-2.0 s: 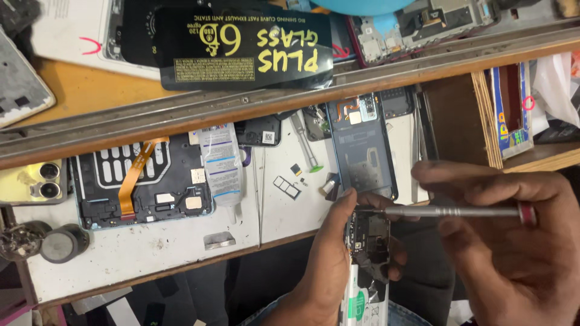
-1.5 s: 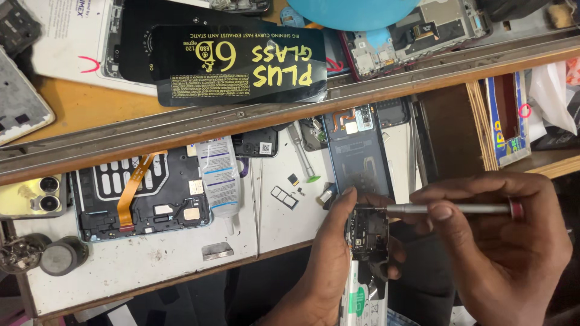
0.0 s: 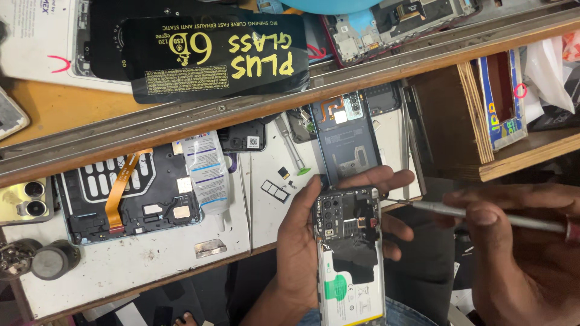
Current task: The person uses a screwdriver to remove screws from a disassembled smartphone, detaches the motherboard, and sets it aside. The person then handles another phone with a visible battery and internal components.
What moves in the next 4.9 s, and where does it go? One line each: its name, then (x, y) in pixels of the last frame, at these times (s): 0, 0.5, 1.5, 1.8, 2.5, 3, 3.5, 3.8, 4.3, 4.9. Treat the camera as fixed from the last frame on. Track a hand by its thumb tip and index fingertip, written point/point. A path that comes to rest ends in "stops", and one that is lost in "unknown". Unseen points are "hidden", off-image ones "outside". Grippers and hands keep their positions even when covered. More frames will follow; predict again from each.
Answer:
silver screwdriver with red cap: (485, 216) (484, 229) (458, 223) (464, 216) (451, 206) (433, 193) (425, 190) (425, 187) (430, 191) (444, 188)
opened phone with white battery and green sticker: (350, 261) (353, 270) (346, 274) (347, 272) (342, 264) (343, 264) (337, 262) (337, 258) stops
left hand: (310, 176)/(387, 170) (316, 184)/(401, 182) (306, 191)/(386, 191) (304, 184)/(384, 182) (306, 181)/(375, 179) (307, 181)/(381, 183) (302, 182)/(371, 183) (299, 179)/(366, 177) (302, 178)/(367, 177) (304, 176)/(362, 166)
right hand: (477, 188)/(491, 189) (464, 211)/(471, 207) (448, 227)/(459, 221) (448, 217)/(460, 214) (435, 213)/(471, 190) (418, 196)/(452, 180) (423, 197)/(448, 179) (425, 192)/(447, 173) (425, 194)/(451, 178) (441, 178)/(474, 169)

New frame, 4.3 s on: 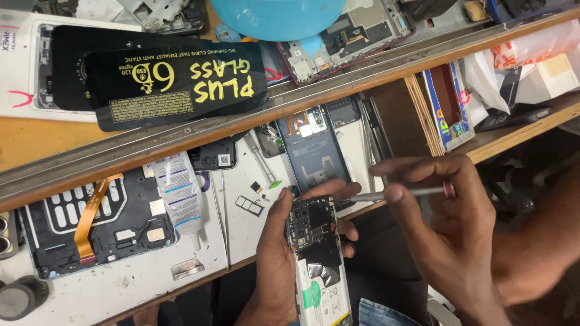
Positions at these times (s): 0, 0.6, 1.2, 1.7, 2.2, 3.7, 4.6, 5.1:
silver screwdriver with red cap: (399, 194) (412, 190) (406, 180) (417, 205) (415, 211) (402, 214) (397, 190) (401, 185)
left hand: (280, 191)/(342, 185) (281, 189)/(337, 175) (278, 186)/(328, 167) (275, 183)/(345, 175) (276, 190)/(347, 180) (268, 196)/(347, 194) (280, 182)/(344, 181) (277, 177)/(346, 179)
right hand: (395, 197)/(416, 180) (408, 180)/(436, 170) (404, 174)/(429, 165) (412, 194)/(445, 185) (397, 201)/(427, 198) (395, 220)/(410, 211) (388, 199)/(409, 184) (396, 199)/(416, 174)

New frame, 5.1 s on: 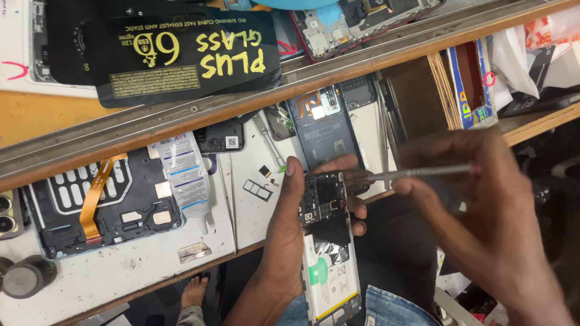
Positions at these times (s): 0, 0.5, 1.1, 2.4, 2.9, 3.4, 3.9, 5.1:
silver screwdriver with red cap: (414, 172) (416, 170) (406, 167) (375, 179) (380, 162) (443, 177) (436, 195) (414, 206)
opened phone with white battery and green sticker: (330, 248) (326, 245) (325, 243) (327, 241) (308, 246) (312, 252) (328, 264) (333, 268)
left hand: (285, 162)/(356, 164) (279, 161)/(353, 160) (282, 155)/(351, 157) (308, 175)/(356, 159) (258, 177)/(318, 160) (259, 174)/(332, 166) (288, 183)/(353, 194) (296, 181)/(356, 203)
right hand: (407, 186)/(431, 161) (407, 180)/(433, 163) (403, 165)/(431, 148) (357, 187)/(355, 193) (356, 166)/(359, 155) (471, 127)/(449, 126) (421, 199)/(416, 189) (400, 205)/(435, 193)

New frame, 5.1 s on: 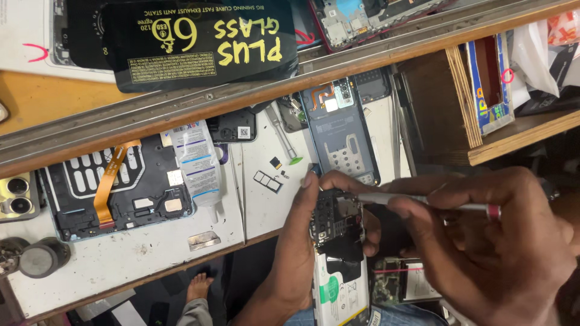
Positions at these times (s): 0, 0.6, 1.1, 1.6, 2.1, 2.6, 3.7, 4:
silver screwdriver with red cap: (424, 203) (416, 192) (419, 168) (410, 151) (399, 154) (406, 151) (429, 151) (420, 156)
opened phone with white battery and green sticker: (339, 263) (338, 259) (339, 256) (337, 245) (336, 238) stops
left hand: (304, 175)/(364, 198) (308, 169)/(354, 192) (309, 152)/(349, 178) (305, 142)/(349, 173) (307, 145)/(347, 171) (310, 146)/(353, 172) (310, 145)/(363, 162) (311, 146)/(368, 163)
right hand: (410, 202)/(446, 191) (407, 196)/(420, 183) (399, 166)/(421, 160) (400, 150)/(416, 145) (393, 165)/(407, 153) (397, 163)/(417, 134) (421, 142)/(451, 134) (421, 146)/(451, 136)

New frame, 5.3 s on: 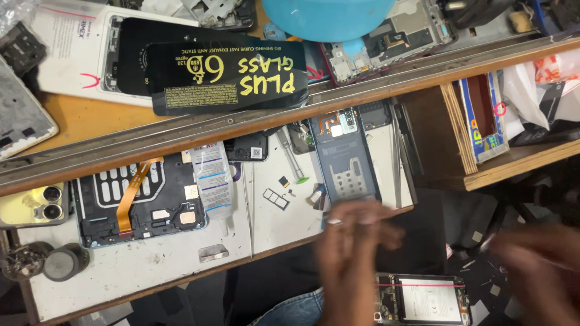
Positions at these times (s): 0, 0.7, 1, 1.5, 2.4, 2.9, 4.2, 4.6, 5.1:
silver screwdriver with red cap: (530, 254) (413, 187) (424, 212) (352, 211) (329, 195) hidden (361, 151) (348, 180) (362, 229)
blue phone back cover: (345, 158) (345, 167) (343, 191) (250, 244) (254, 243) (230, 250) (239, 248) (232, 248) (236, 246)
SIM card tray: (275, 198) (275, 198) (275, 198) (275, 198) (275, 198) (275, 198) (264, 239) (256, 241) (265, 236)
black and gold memory card: (284, 182) (284, 182) (284, 182) (284, 182) (265, 216) (254, 238) (275, 234) (267, 235) (275, 230)
left hand: (367, 212)/(380, 209) (318, 227)/(328, 233) (286, 233)/(304, 217) (194, 230)/(273, 192) (213, 226)/(280, 192) (187, 236)/(258, 190) (208, 221)/(282, 186) (199, 225)/(274, 182) (210, 217)/(284, 180)
right hand: (462, 251)/(453, 236) (391, 186)/(398, 185) (401, 215)/(405, 210) (326, 215)/(328, 204) (301, 215)/(292, 211) (313, 200)/(292, 170) (333, 181)/(327, 168) (338, 189)/(330, 170) (337, 233)/(323, 220)

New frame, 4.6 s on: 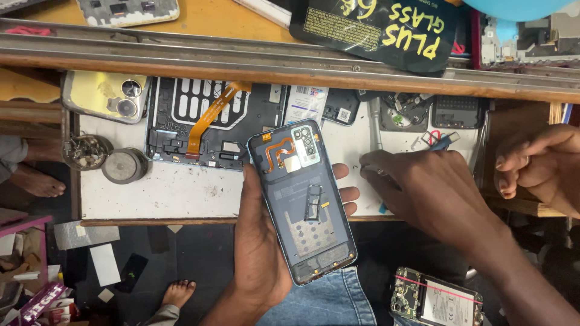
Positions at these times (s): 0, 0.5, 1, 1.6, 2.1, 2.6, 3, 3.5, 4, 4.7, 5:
silver screwdriver with red cap: (384, 174) (396, 224) (384, 172) (385, 199) (386, 225) (412, 215) (419, 210) (426, 204) (433, 199) (523, 207) (491, 215)
blue phone back cover: (303, 202) (310, 201) (298, 202) (300, 202) (320, 192) (332, 185) (290, 187) (300, 187) (357, 199) (446, 243) (451, 251)
SIM card tray: (313, 203) (320, 201) (305, 202) (305, 203) (329, 194) (338, 187) (295, 188) (307, 188) (369, 203) (464, 245) (472, 253)
black and gold memory card: (324, 201) (330, 199) (317, 199) (318, 200) (342, 192) (351, 184) (309, 184) (319, 185) (386, 212) (469, 245) (476, 254)
tiny black and silver part: hidden hidden (321, 216) (322, 216) (339, 209) (355, 202) (318, 199) (326, 200) (380, 225) (457, 261) (461, 269)
left hand: (238, 172)/(317, 153) (247, 168)/(328, 154) (231, 176)/(310, 153) (233, 174)/(312, 151) (261, 164)/(338, 146) (269, 155)/(348, 138) (221, 164)/(303, 136) (237, 163)/(315, 138) (301, 158)/(392, 163) (410, 191)/(462, 200) (423, 197)/(459, 210)
right hand: (371, 180)/(367, 159) (369, 221)/(357, 204) (373, 176)/(370, 161) (366, 175)/(377, 170) (376, 236)/(376, 216) (397, 218)/(381, 189) (372, 175)/(377, 166) (375, 195)/(380, 183) (420, 221)/(416, 195) (530, 220)/(522, 208) (494, 230)/(493, 220)

